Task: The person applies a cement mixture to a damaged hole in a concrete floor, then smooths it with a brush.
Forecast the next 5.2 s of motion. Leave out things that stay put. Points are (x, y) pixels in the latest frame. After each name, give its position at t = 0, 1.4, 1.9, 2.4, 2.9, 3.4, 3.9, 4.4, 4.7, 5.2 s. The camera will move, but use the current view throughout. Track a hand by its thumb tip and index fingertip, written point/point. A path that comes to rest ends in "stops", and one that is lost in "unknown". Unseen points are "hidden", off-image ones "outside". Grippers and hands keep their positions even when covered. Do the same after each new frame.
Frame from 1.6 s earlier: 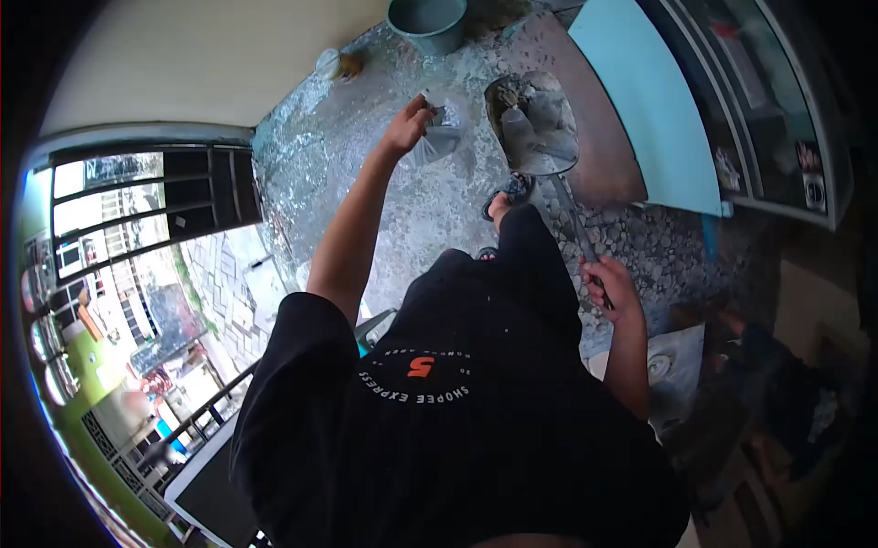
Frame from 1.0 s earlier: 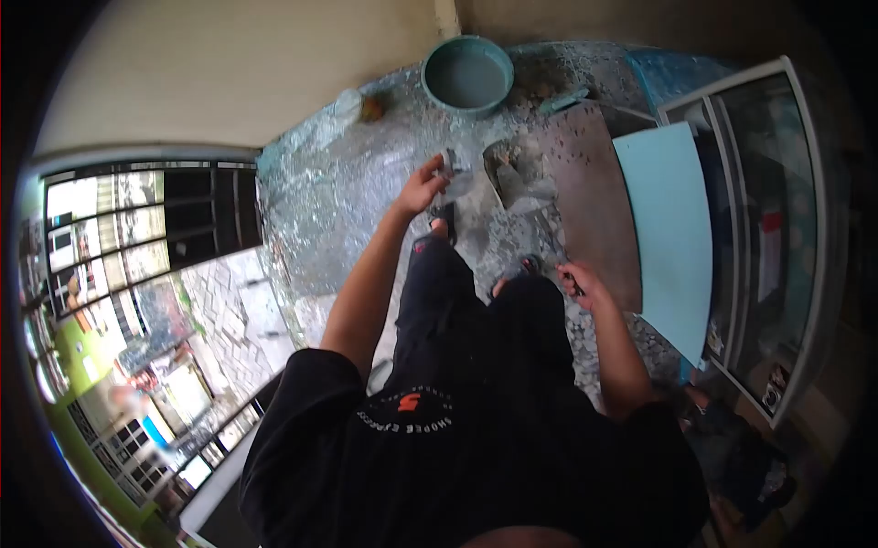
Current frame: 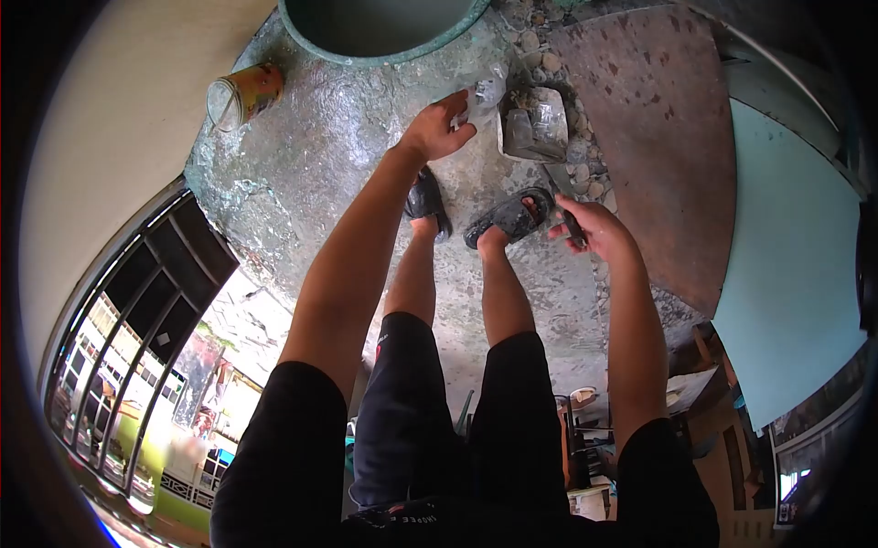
long-handled grey dustpan: (534, 130) (546, 135) (546, 135) (583, 153) (597, 171) (533, 160) (511, 160) (506, 152) (512, 150) (505, 149)
clear plastic bag: (484, 95) (528, 84) (535, 80) (537, 90) (526, 87) (487, 83) (489, 91) (475, 91) (467, 91) (456, 96)
left hand: (470, 128)/(465, 95) (501, 88)/(506, 77) (501, 95)/(491, 88) (510, 101)/(501, 91) (492, 93)/(499, 99) (437, 86)/(460, 84) (440, 83)/(447, 94) (418, 96)/(430, 104) (431, 117)/(437, 116) (430, 122)/(431, 123)
right hand: (558, 198)/(561, 217) (558, 112)/(553, 117) (548, 188)/(573, 165) (598, 217)/(596, 208) (642, 277)/(634, 262) (618, 228)/(608, 222) (604, 201)/(591, 199) (601, 174)/(587, 174) (602, 174)/(587, 175) (579, 171)/(568, 172)

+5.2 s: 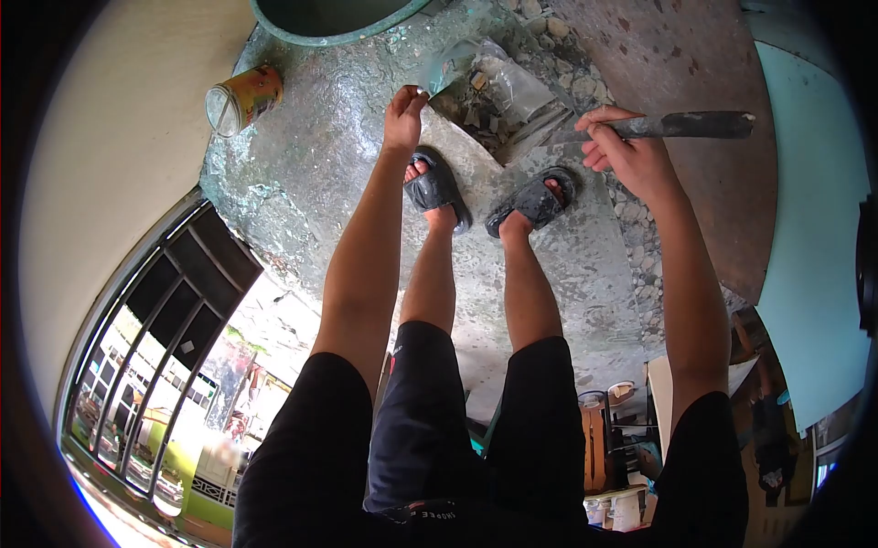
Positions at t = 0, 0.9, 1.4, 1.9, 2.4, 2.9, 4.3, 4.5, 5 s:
long-handled grey dustpan: (505, 110) (485, 106) (491, 79) (457, 114) (445, 132) (432, 120) (390, 148) (391, 190) (419, 145)
clear plastic bag: (450, 66) (443, 70) (437, 81) (426, 74) (419, 86) (415, 93) (392, 101) (406, 110) (387, 110)
left hand: (424, 97)/(425, 97) (427, 113)/(426, 101) (426, 115)/(421, 100) (391, 98)/(409, 92) (386, 110)/(413, 109) (385, 120)/(404, 117) (382, 110)/(388, 102) (387, 107)/(395, 99) (353, 115)/(373, 110)
right hand: (596, 125)/(583, 129) (578, 107)/(570, 112) (566, 108)/(567, 107) (568, 134)/(556, 134) (550, 102)/(539, 111) (504, 76)/(503, 88) (456, 216)/(460, 198) (458, 224)/(462, 208) (506, 158)/(500, 150)

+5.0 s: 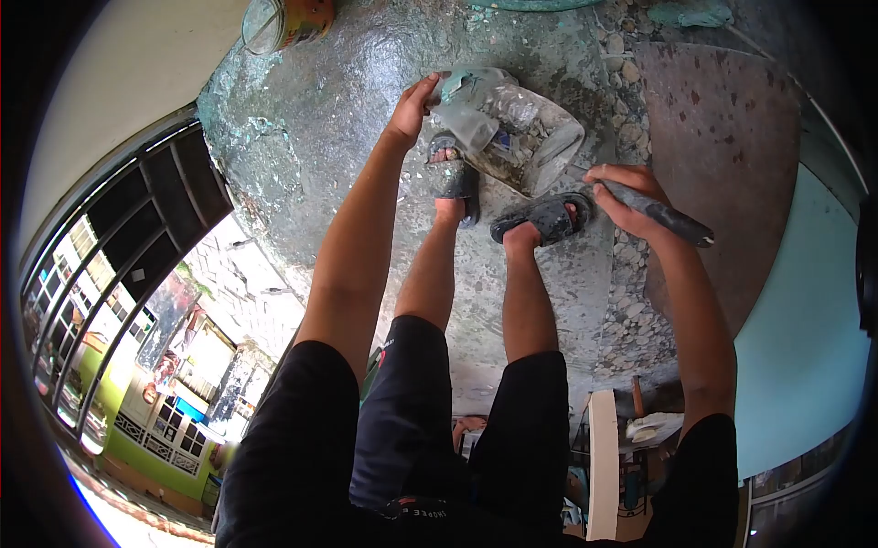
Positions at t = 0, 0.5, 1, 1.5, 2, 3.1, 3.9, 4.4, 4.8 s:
long-handled grey dustpan: (519, 140) (552, 146) (592, 149) (636, 160) (632, 160) (626, 148) (626, 148) (603, 147) (611, 138)
clear plastic bag: (466, 86) (484, 86) (492, 80) (566, 80) (585, 77) (557, 72) (571, 76) stops
left hand: (432, 77)/(448, 80) (458, 85)/(461, 87) (451, 76)/(445, 77) (524, 96)/(520, 70) (563, 104)/(544, 78) (533, 76)/(515, 74) (532, 83)/(514, 51) (532, 99)/(529, 64) (546, 95)/(538, 64)
right hand: (599, 186)/(594, 177) (624, 224)/(620, 212) (643, 235)/(642, 223) (668, 258)/(663, 245) (632, 221)/(632, 212) (561, 88)/(575, 103) (583, 108)/(605, 110) (582, 198)/(606, 200) (613, 197)/(613, 194)

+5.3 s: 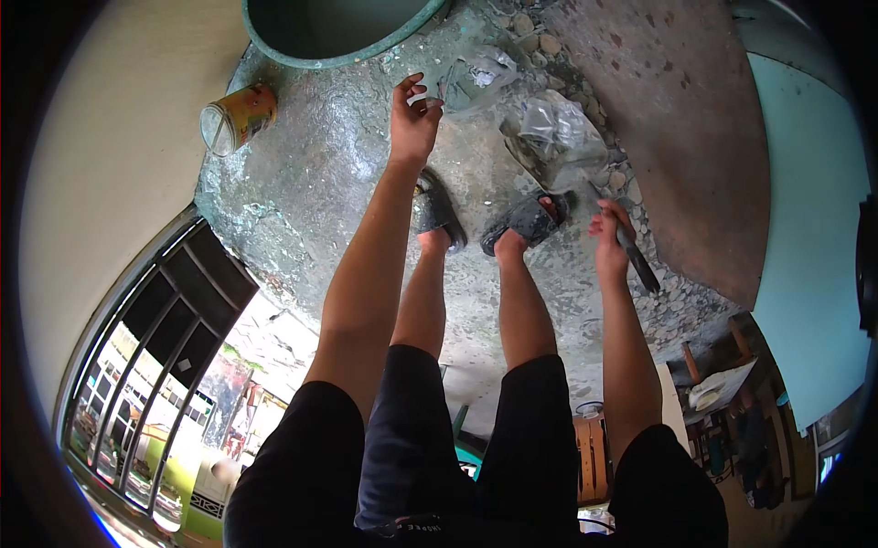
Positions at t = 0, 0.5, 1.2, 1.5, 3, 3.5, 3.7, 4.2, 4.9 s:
long-handled grey dustpan: (557, 144) (538, 129) (481, 129) (478, 118) (452, 130) (441, 135) (440, 134) (434, 134) (430, 137)
clear plastic bag: (476, 79) (455, 83) (434, 83) (417, 98) (423, 103) (413, 101) (413, 105) (414, 104) (398, 111)
left hand: (439, 109)/(420, 78) (435, 120)/(416, 88) (420, 129)/(405, 120) (417, 133)/(400, 126) (419, 138)/(406, 127) (403, 134)/(389, 124) (406, 133)/(391, 125) (405, 137)/(390, 129) (394, 141)/(384, 138)
right hand: (607, 211)/(601, 205) (640, 216)/(630, 212) (583, 107)/(577, 125) (560, 57)/(560, 81) (473, 40)/(492, 63) (455, 41)/(479, 62) (449, 41)/(473, 61) (449, 28)/(473, 51) (453, 37)/(474, 60)

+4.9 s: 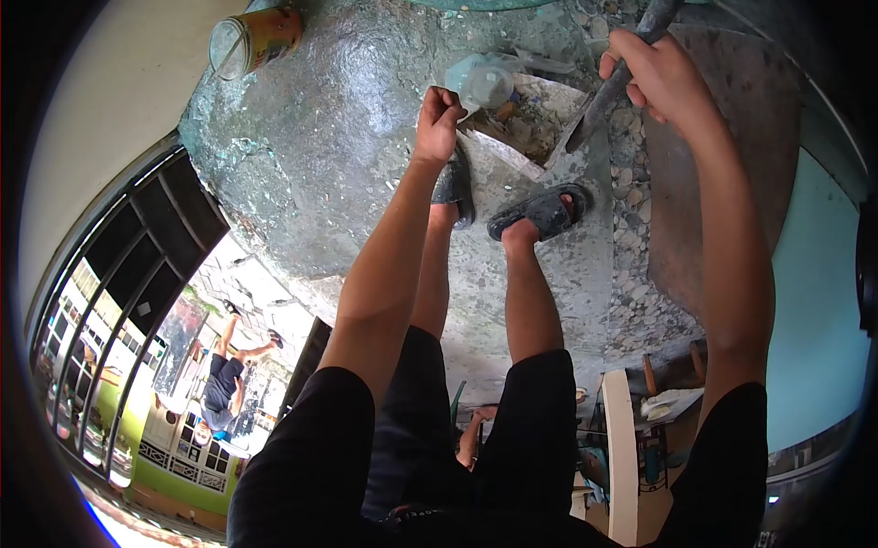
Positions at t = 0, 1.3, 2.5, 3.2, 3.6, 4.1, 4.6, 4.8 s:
long-handled grey dustpan: (528, 123) (521, 124) (484, 112) (479, 110) (468, 104) (445, 111) stops
clear plastic bag: (475, 77) (472, 66) (459, 65) (451, 69) (435, 69) (430, 76) (423, 85) (419, 85)
left hand: (460, 107)/(450, 101) (453, 81)/(452, 73) (409, 81)/(429, 69) (399, 89)/(417, 78) (392, 88)/(413, 77) (405, 81)/(422, 71) stops
right hand: (617, 43)/(619, 73) (620, 68)/(618, 96) (577, 8)/(575, 40) outside/(553, 30) (501, 2)/(520, 38) (454, 50)/(491, 61) (446, 38)/(485, 47) (435, 34)/(478, 43)

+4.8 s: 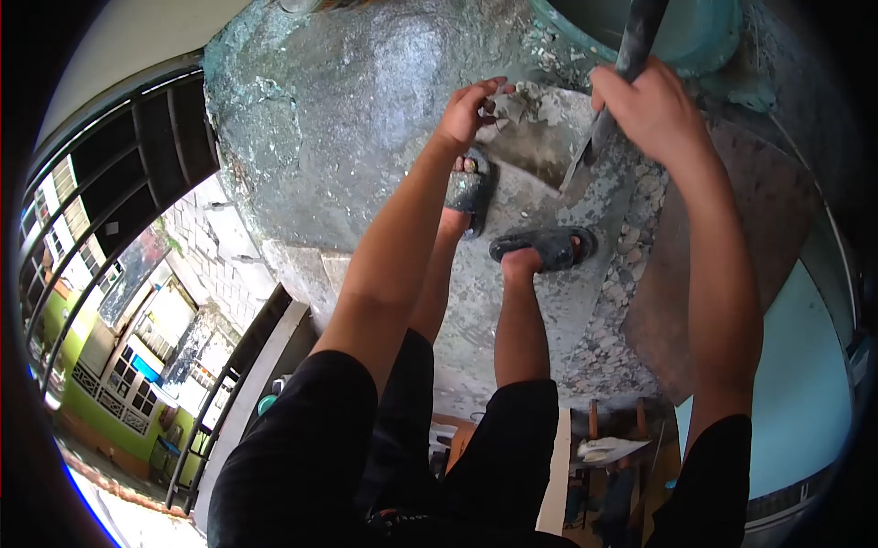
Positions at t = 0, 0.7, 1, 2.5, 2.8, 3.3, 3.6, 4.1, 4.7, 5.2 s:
long-handled grey dustpan: (538, 134) (513, 142) (516, 136) (703, 175) (725, 189) (724, 186) (708, 186) (708, 186) (684, 170) (670, 170)
clear plastic bag: (505, 96) (506, 100) (506, 95) (526, 97) (533, 97) (537, 97) (534, 97) (539, 98) (544, 99) (545, 105)
left hand: (494, 86)/(509, 81) (494, 90)/(511, 85) (489, 89)/(506, 87) (471, 78)/(485, 76) (479, 82)/(487, 81) (491, 90)/(490, 92) (487, 87)/(489, 89) (488, 94)/(488, 96) (498, 98)/(498, 99) (502, 93)/(502, 95)
right hand: (596, 74)/(616, 97) (568, 80)/(590, 94) (581, 70)/(603, 96) (712, 247)/(698, 241) (675, 233)/(667, 223) (665, 226)/(655, 227) (643, 213)/(623, 219) (696, 252)/(690, 247) (709, 211)/(714, 208) (704, 215)/(702, 224)

